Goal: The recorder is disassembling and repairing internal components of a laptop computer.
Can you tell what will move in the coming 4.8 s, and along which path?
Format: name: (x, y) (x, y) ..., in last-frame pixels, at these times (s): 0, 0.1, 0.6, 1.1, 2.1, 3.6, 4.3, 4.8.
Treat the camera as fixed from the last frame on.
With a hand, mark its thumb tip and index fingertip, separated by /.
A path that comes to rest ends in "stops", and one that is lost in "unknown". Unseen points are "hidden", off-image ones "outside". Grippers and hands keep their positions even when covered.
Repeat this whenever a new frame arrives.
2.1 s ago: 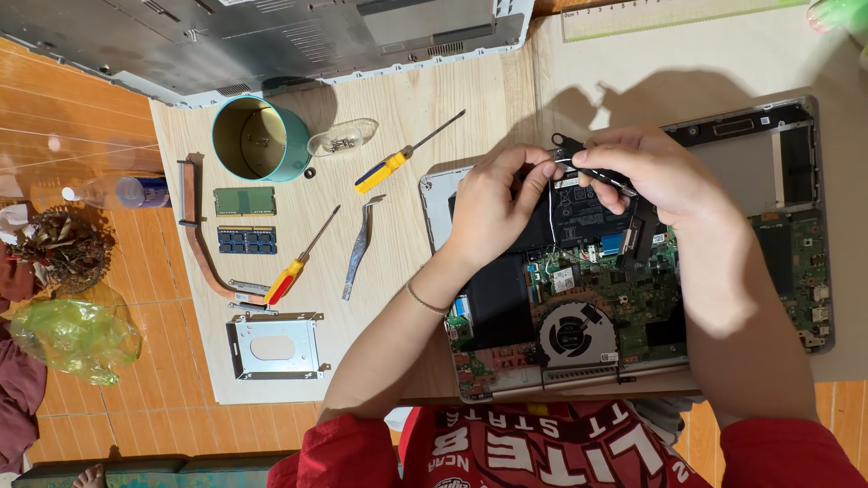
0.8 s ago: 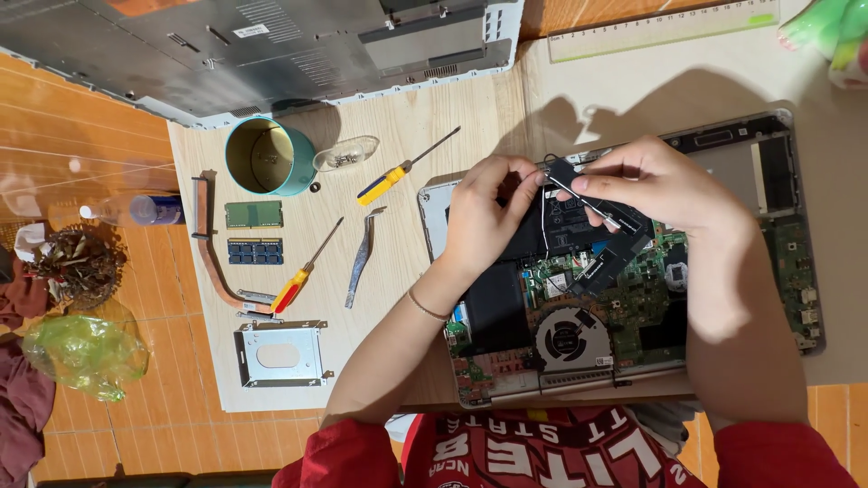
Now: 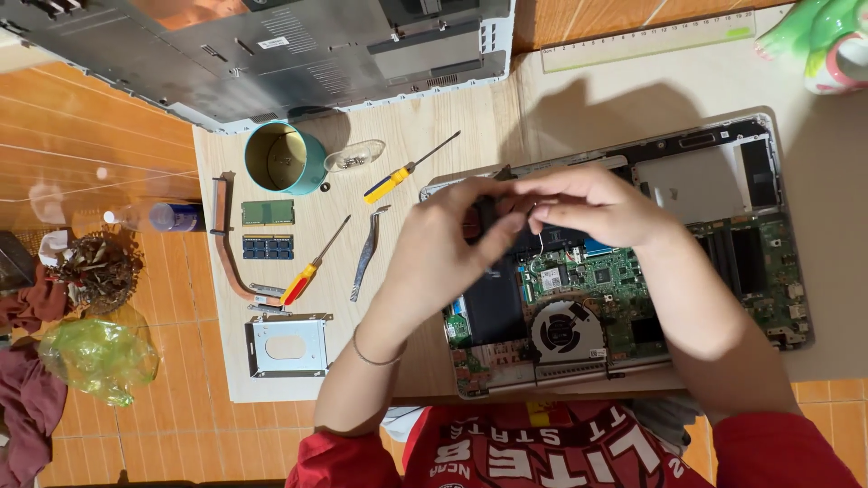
black laptop speaker module: (505, 201) (468, 203) (466, 177) (467, 177) (478, 175) (485, 175) stops
left hand: (518, 223)/(500, 182) (476, 207)/(473, 184) (438, 195)/(442, 174) (456, 200)/(447, 171) (449, 204)/(466, 176) (479, 189)/(474, 168) (473, 192)/(479, 172) (472, 196)/(481, 173)
right hand: (544, 208)/(517, 186) (531, 213)/(500, 190) (539, 162)/(528, 152) (526, 182)/(524, 174) (535, 170)/(532, 167) (524, 164)/(517, 159) (533, 161)/(528, 157) (556, 170)/(538, 163)

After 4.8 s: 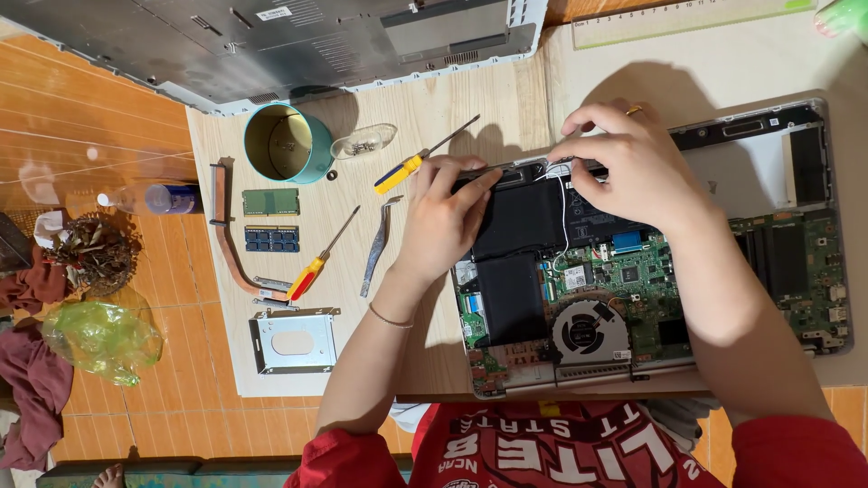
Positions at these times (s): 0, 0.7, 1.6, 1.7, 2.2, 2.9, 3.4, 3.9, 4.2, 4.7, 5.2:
black laptop speaker module: (502, 175) (499, 180) (489, 177) (494, 177) (499, 176) (509, 172) (514, 170) (521, 175) (519, 175) (519, 173) (514, 169)
left hand: (485, 197)/(495, 173) (476, 190)/(483, 172) (481, 207)/(486, 183) (480, 208)/(490, 185) (473, 210)/(491, 184) (503, 210)/(509, 172) (504, 204)/(521, 179) (516, 196)/(514, 163) (519, 194)/(513, 168) (518, 194)/(512, 168) (513, 187)/(507, 163)
right hand: (575, 169)/(556, 162) (568, 178)/(550, 174) (551, 201)/(524, 181) (556, 196)/(525, 180) (577, 186)/(555, 182) (560, 160)/(547, 153) (549, 166)/(549, 158) (547, 167)/(550, 159) (547, 168)/(550, 160) (543, 165)/(548, 158) (548, 162)/(541, 138)

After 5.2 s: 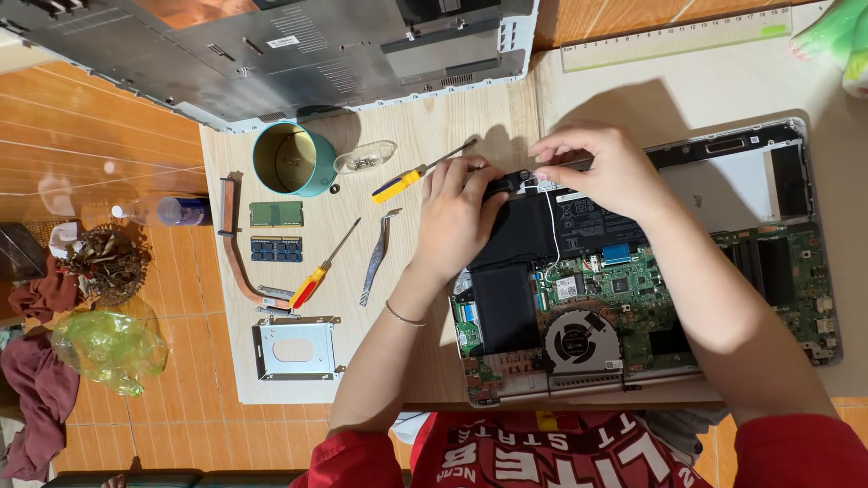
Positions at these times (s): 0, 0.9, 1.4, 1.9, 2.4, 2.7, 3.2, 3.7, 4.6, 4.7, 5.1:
left hand: (503, 198)/(498, 175) (498, 192)/(497, 170) (495, 199)/(499, 175) (493, 201)/(505, 178) (482, 208)/(506, 179) stops
right hand: (537, 175)/(531, 153) (531, 172)/(537, 164) (532, 172)/(537, 166) (532, 172)/(538, 166) (529, 174)/(533, 167) (530, 181)/(530, 169) (537, 186)/(524, 174) (539, 190)/(529, 179) (534, 193)/(528, 177) (533, 187)/(528, 178) (549, 173)/(534, 177)

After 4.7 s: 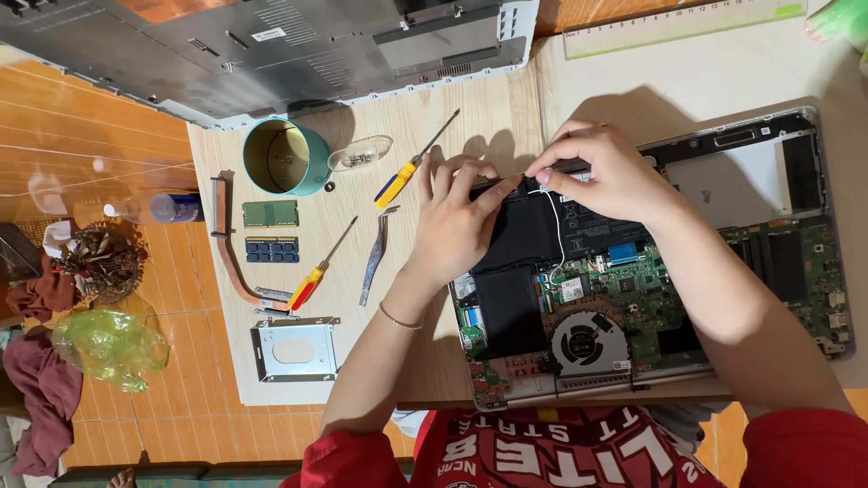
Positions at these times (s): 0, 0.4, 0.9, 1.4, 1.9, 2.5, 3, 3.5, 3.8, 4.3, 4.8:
left hand: (493, 207)/(516, 178) (490, 205)/(515, 176) (492, 207)/(517, 175) (494, 205)/(519, 176) (500, 199)/(518, 172) (502, 208)/(520, 181) (527, 217)/(517, 179) (513, 218)/(519, 182) (502, 230)/(510, 189) (492, 254)/(475, 214) (505, 223)/(491, 183)
right hand: (538, 184)/(532, 174) (555, 170)/(539, 175) (549, 203)/(538, 193) (546, 197)/(538, 194) (551, 202)/(531, 171) (558, 193)/(538, 180) (559, 192)/(542, 181) (562, 200)/(544, 187) (544, 178)/(545, 175) (542, 188)/(544, 182) (548, 189)/(544, 184)

